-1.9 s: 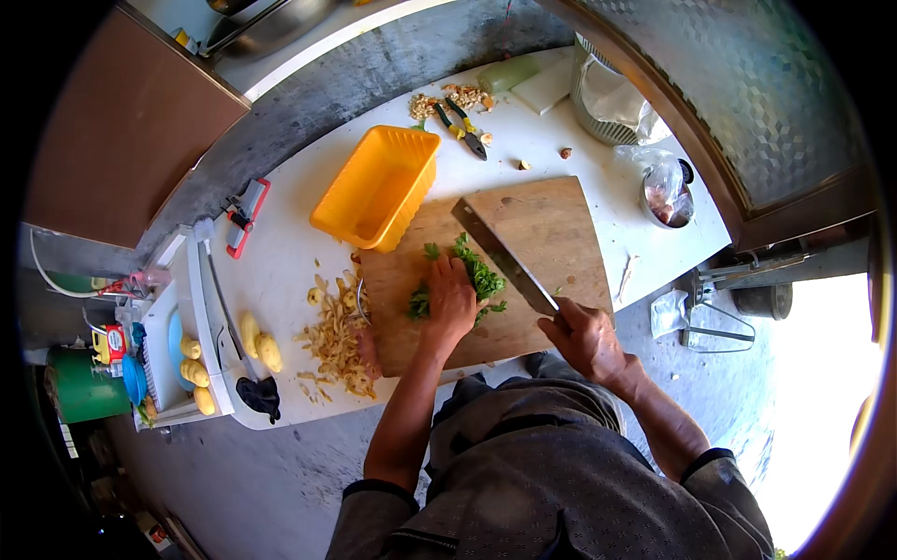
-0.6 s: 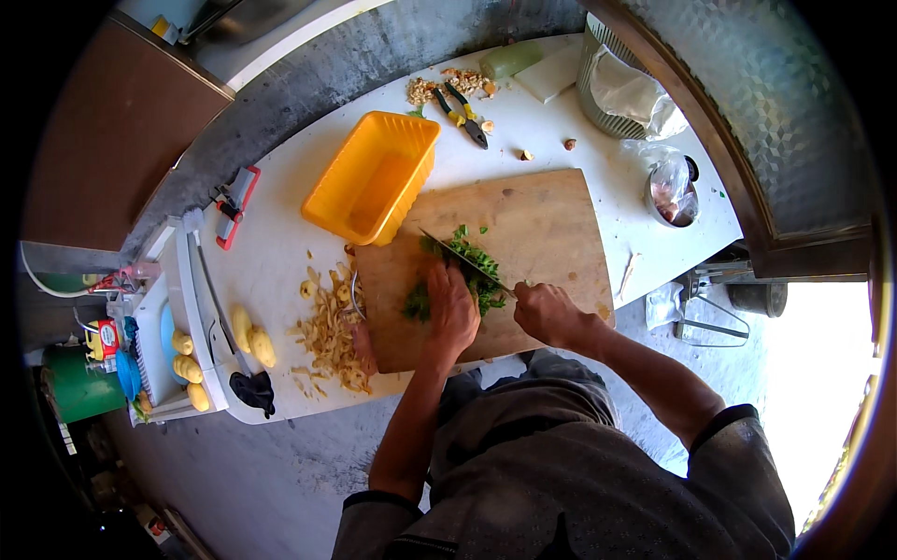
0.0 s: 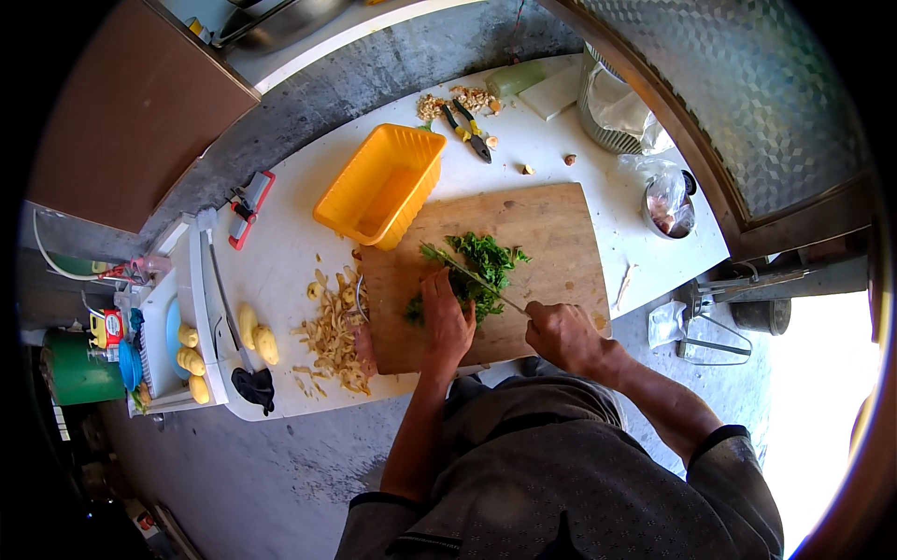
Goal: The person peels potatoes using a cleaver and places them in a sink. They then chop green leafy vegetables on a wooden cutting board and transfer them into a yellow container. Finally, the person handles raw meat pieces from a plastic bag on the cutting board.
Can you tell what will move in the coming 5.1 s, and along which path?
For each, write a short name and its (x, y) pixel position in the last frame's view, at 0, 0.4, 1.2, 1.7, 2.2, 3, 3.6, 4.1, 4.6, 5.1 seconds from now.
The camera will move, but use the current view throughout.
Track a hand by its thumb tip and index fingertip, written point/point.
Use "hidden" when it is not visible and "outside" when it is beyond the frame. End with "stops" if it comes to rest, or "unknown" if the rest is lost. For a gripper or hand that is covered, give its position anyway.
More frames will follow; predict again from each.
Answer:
steel cleaver with wooden handle: (476, 279) (466, 280) (465, 273) (463, 295) (456, 277) (451, 316) (434, 282) (443, 316) (424, 291) (426, 328)
green leafy vegetables: (476, 270) (475, 259) (474, 269) (474, 268) (473, 276) (467, 278) (459, 280) (460, 274) (451, 275) (444, 286)
left hand: (471, 302)/(449, 270) (464, 292)/(455, 261) (458, 306)/(450, 283) (458, 307)/(456, 287) (468, 324)/(453, 306) (450, 322)/(449, 307) (440, 326)/(439, 317) (446, 322)/(442, 307) (445, 336)/(427, 315) (430, 338)/(410, 320)
right hand: (535, 322)/(538, 322) (529, 323)/(531, 322) (524, 320)/(527, 319) (523, 338)/(527, 335) (499, 326)/(504, 322) (515, 356)/(517, 353) (482, 332)/(486, 328) (504, 354)/(505, 349) (475, 335)/(477, 330) (485, 358)/(485, 353)

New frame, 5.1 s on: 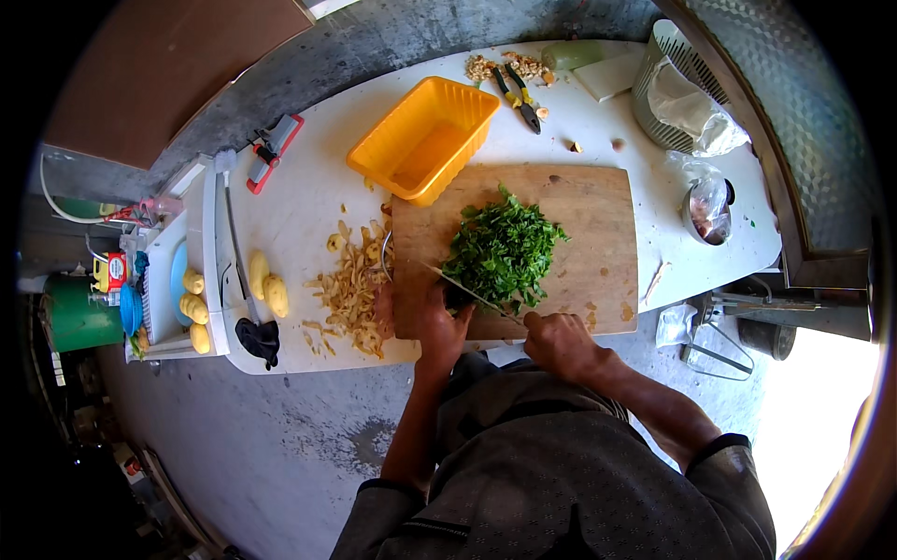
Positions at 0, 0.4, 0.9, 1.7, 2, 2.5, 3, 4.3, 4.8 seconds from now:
steel cleaver with wooden handle: (474, 295) (451, 288) (540, 230) (635, 237) (634, 236) (632, 229) (631, 229) (606, 199) (606, 199)
green leafy vegetables: (502, 252) (506, 255) (506, 255) (533, 247) (545, 229) (435, 79) (408, 138) stops
left hand: (470, 307)/(452, 284) (460, 295)/(461, 279) (504, 276)/(472, 232) (548, 254)/(546, 222) (538, 214)/(529, 192) (445, 65)/(442, 56) (425, 80)/(412, 85) (283, 111)/(344, 78) (265, 121)/(330, 77)
right hand: (534, 336)/(534, 330) (515, 323)/(515, 315) (583, 302)/(588, 303) (643, 297)/(642, 307) (644, 286)/(642, 295) (638, 273)/(637, 285) (637, 278)/(636, 284) (319, 138)/(312, 131) (365, 106)/(374, 95)

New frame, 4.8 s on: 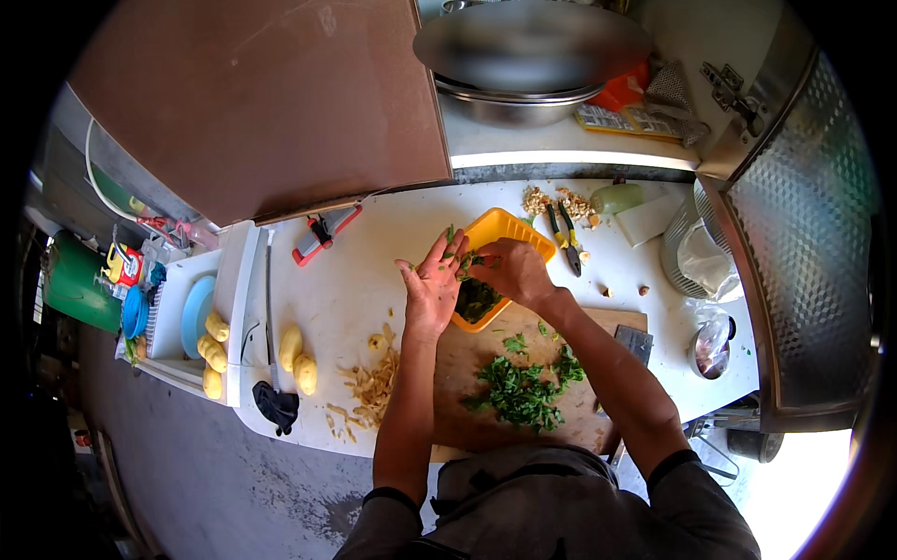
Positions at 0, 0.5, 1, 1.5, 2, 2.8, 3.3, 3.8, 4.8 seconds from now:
steel cleaver with wooden handle: (632, 350) (632, 350) (632, 350) (632, 350) (632, 350) (632, 350) (632, 350) (647, 379) (637, 361)
left hand: (394, 260)/(449, 226) (389, 270)/(448, 235) (409, 280)/(469, 257) (403, 287)/(461, 263) (413, 273)/(445, 259) (512, 435)/(486, 385) (570, 424)/(573, 388) (577, 396)/(584, 384) (638, 408)/(646, 394)
right hand: (479, 268)/(484, 256) (484, 265)/(483, 257) (463, 282)/(465, 267) (491, 257)/(490, 251) (498, 285)/(492, 262) (629, 401)/(640, 381) (640, 441)/(657, 421) (651, 433)/(660, 422) (647, 422)/(654, 408)

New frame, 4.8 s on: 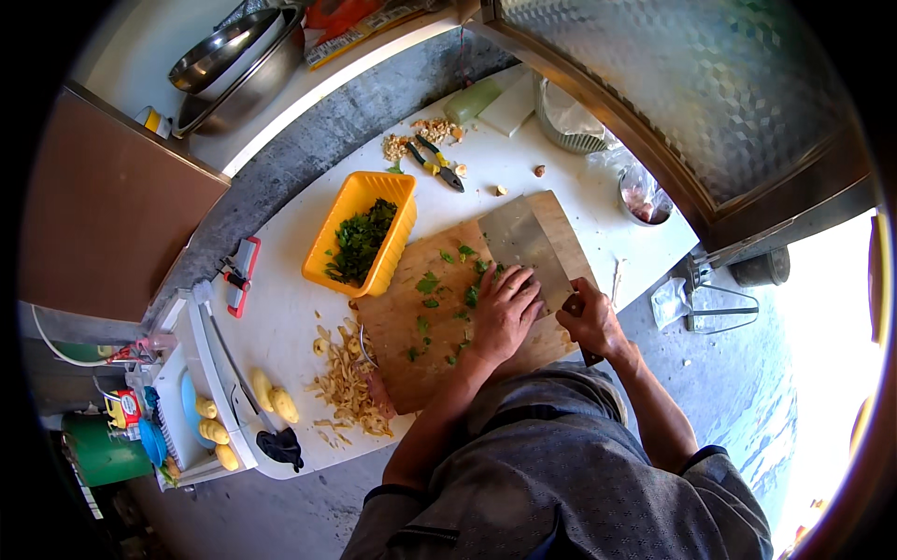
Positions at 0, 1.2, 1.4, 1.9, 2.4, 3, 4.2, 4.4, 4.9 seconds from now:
steel cleaver with wooden handle: (527, 252) (447, 326) (481, 298) (462, 343) (411, 370) (392, 410) (510, 318) (497, 315) (459, 319)
left hand: (539, 304)/(538, 285) (451, 365)/(429, 337) (441, 363)/(400, 332) (468, 372)/(430, 336) (433, 384)/(412, 361) (367, 400)/(360, 387) (466, 338)/(442, 292) (467, 347)/(439, 296) (460, 327)/(433, 294)
right hand: (565, 314)/(569, 294) (533, 342)/(520, 333) (554, 317)/(545, 306) (544, 362)/(533, 352) (512, 375)/(499, 366) (499, 405)/(487, 399) (548, 369)/(557, 371) (528, 369)/(538, 372) (481, 369)/(492, 373)

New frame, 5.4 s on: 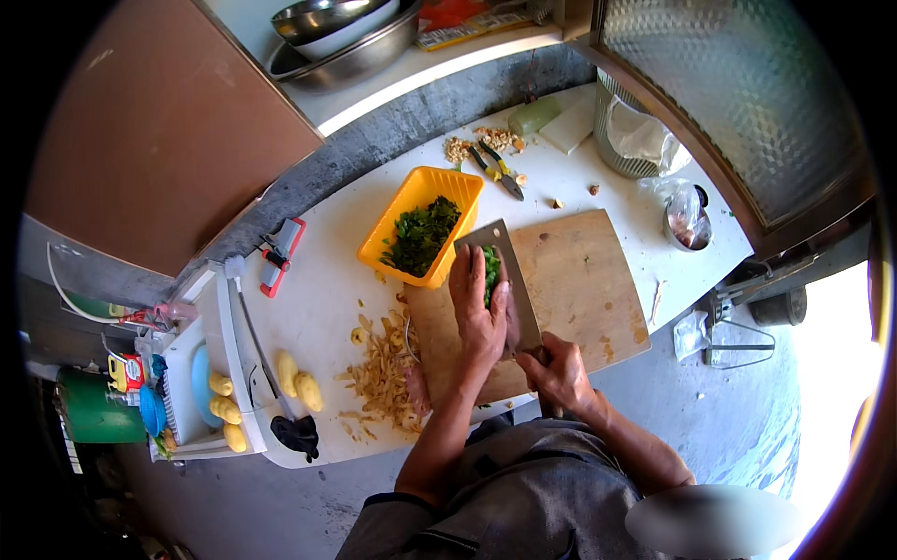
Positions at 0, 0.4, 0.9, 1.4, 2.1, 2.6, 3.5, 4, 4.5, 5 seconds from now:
steel cleaver with wooden handle: (510, 287) (449, 283) (440, 243) (424, 291) (554, 293) (635, 259) (791, 207) stops
green leafy vegetables: (421, 235) (421, 235) (421, 235) (421, 235) (421, 235) (421, 235) (668, 271) (785, 221) (774, 194) (780, 202)
yellow plastic container: (421, 225) (421, 225) (421, 225) (421, 225) (421, 225) (427, 225) (698, 269) (797, 222) (790, 193) (809, 208)
left hand: (502, 283)/(481, 251) (403, 236)/(389, 226) (423, 247)/(434, 215) (416, 313)/(397, 290) (403, 395)/(377, 384) (425, 263)/(421, 270) (667, 283)/(663, 279) (695, 304)/(680, 282) (669, 343)/(649, 321) (680, 344)/(649, 346)
right hand: (520, 355)/(534, 362) (496, 306)/(511, 315) (489, 286)/(503, 292) (515, 302)/(522, 307) (596, 318)/(600, 325) (629, 312)/(640, 305) (747, 286)/(732, 296) (806, 273)/(796, 277) (775, 223)/(767, 234) (709, 227)/(715, 200)

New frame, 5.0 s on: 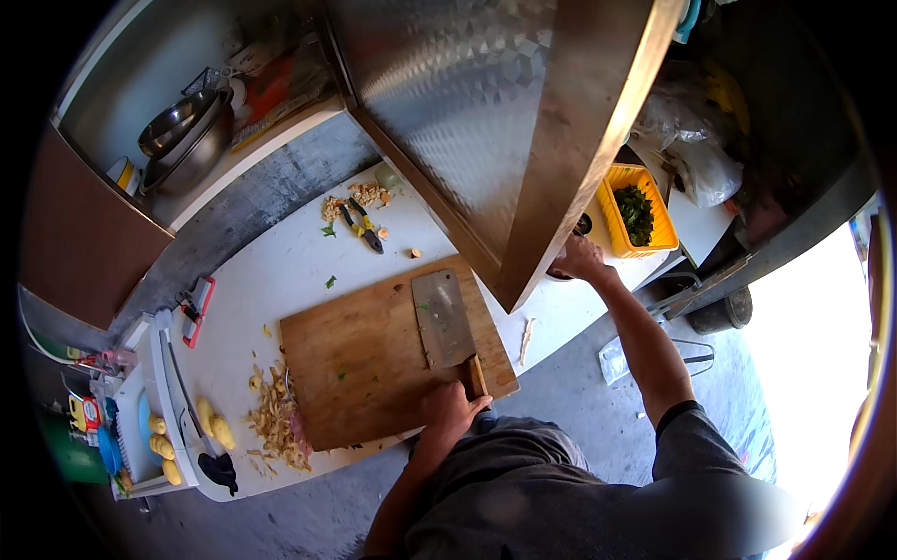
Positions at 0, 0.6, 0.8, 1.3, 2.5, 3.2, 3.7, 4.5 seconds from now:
steel cleaver with wooden handle: (443, 321) (424, 316) (409, 317) (289, 346) (272, 338) stops
clear plastic bag of raw meat: (558, 263) (525, 262) (512, 262) (475, 261) (356, 341) (353, 344) (352, 333) (369, 343)
left hand: (492, 398)/(458, 400) (436, 399)/(417, 394) (402, 395)/(390, 395) (307, 410)/(298, 419) (291, 341)/(300, 339) (286, 338)/(296, 341) (292, 336)/(295, 351) (327, 354)/(327, 355)
right hand: (547, 266)/(560, 233) (539, 256)/(553, 250) (550, 241)/(561, 249) (456, 271)/(458, 264) (384, 357)/(367, 329) (341, 367)/(340, 346) (333, 362)/(331, 348) (350, 364)/(353, 348)

